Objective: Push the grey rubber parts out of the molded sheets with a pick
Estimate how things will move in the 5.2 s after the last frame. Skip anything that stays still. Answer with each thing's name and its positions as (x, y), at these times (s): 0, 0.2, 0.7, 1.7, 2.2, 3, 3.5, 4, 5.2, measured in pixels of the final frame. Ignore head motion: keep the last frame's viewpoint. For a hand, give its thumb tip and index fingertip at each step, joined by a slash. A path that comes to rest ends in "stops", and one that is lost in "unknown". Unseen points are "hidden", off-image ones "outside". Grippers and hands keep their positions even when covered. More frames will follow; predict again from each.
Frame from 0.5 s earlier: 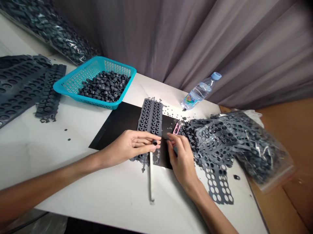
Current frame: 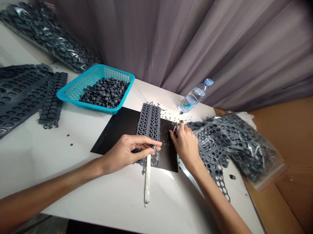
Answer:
pink thread snips: (176, 128) (179, 127) (186, 131) (163, 150) stops
right hand: (174, 130)/(178, 128) (181, 131)/(181, 129) (188, 135)/(185, 136) (167, 154)/(163, 141) stops

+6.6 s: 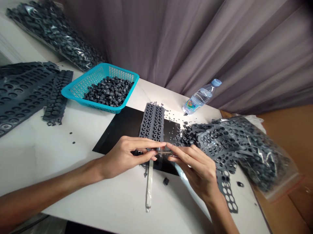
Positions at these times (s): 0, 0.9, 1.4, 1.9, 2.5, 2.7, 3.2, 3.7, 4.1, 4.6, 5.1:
pink thread snips: (168, 153) (168, 153) (170, 151) (168, 154) (167, 153) (167, 153) (175, 150) (167, 154) stops
right hand: (174, 157)/(169, 144) (174, 158)/(168, 145) (176, 157)/(172, 144) (175, 158)/(169, 145) (174, 157)/(167, 145) (174, 157)/(168, 145) (180, 156)/(177, 143) (175, 158)/(168, 145) stops

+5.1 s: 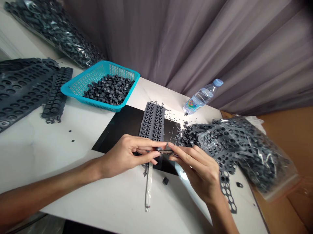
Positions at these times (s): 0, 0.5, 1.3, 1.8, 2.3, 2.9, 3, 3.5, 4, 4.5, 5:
pink thread snips: (169, 153) (169, 152) (170, 153) (172, 152) (168, 154) (168, 153) (168, 153) (168, 153) (205, 144) (175, 184) (207, 172)
small grey rubber part: (159, 149) (159, 149) (160, 150) (160, 149) (159, 150) (159, 150) (159, 150) (159, 150) (158, 150) (156, 141) (119, 95)
left hand: (158, 156)/(166, 144) (159, 157)/(167, 144) (159, 157)/(166, 144) (158, 155)/(168, 143) (158, 155)/(169, 143) (158, 155)/(168, 143) (158, 155)/(168, 143) (158, 156)/(167, 143) (159, 157)/(168, 144) (153, 147)/(163, 136) (120, 99)/(124, 91)
right hand: (175, 158)/(170, 145) (175, 158)/(170, 145) (177, 157)/(172, 145) (178, 156)/(173, 144) (176, 158)/(172, 145) (175, 158)/(171, 144) (175, 158)/(171, 144) (176, 157)/(170, 145) (194, 150)/(196, 143) (173, 181)/(172, 178) (199, 171)/(203, 165)

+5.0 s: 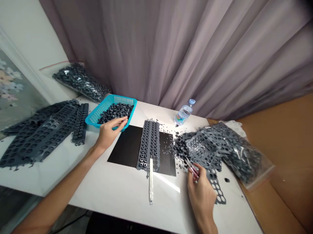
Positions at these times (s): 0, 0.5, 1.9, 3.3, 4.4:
pink thread snips: (193, 169) (190, 166) (167, 133) (168, 127) (168, 127)
white pick tool: (151, 179) (151, 179) (151, 179) (158, 181) (172, 156)
left hand: (126, 123)/(127, 117) (108, 117)/(111, 112) (146, 154)/(150, 144) (148, 151)/(149, 149) (152, 155)/(154, 153)
right hand: (189, 170)/(193, 166) (188, 167)/(192, 164) (167, 132)/(169, 134) (161, 180)/(155, 164) (161, 152)/(158, 154)

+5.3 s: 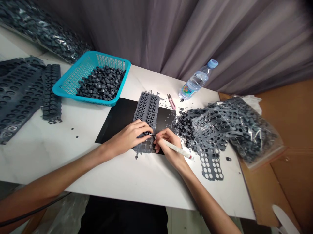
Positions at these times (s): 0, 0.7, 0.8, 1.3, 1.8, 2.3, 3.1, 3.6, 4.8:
white pick tool: (174, 148) (173, 148) (173, 149) (179, 148) (176, 149) (175, 149) (170, 147) (167, 148) (175, 144)
small grey rubber part: hidden hidden (152, 136) (148, 125) (150, 129) hidden hidden hidden hidden
left hand: (151, 136)/(154, 134) (150, 136)/(153, 135) (149, 136)/(152, 136) (146, 123)/(148, 122) (149, 128)/(154, 126) (111, 94)/(114, 88) (145, 136)/(150, 133) (145, 133)/(149, 134) (148, 126)/(151, 122)

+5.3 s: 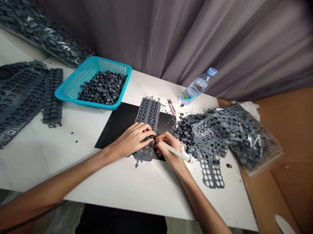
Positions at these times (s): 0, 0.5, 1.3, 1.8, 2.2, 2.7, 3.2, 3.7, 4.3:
left hand: (151, 138)/(155, 136) (120, 98)/(120, 95) (147, 138)/(151, 135) (122, 101)/(122, 99) (136, 116)/(142, 113) (153, 136)/(158, 134) (136, 108)/(138, 109) (140, 119)/(144, 117) (149, 126)/(151, 127)

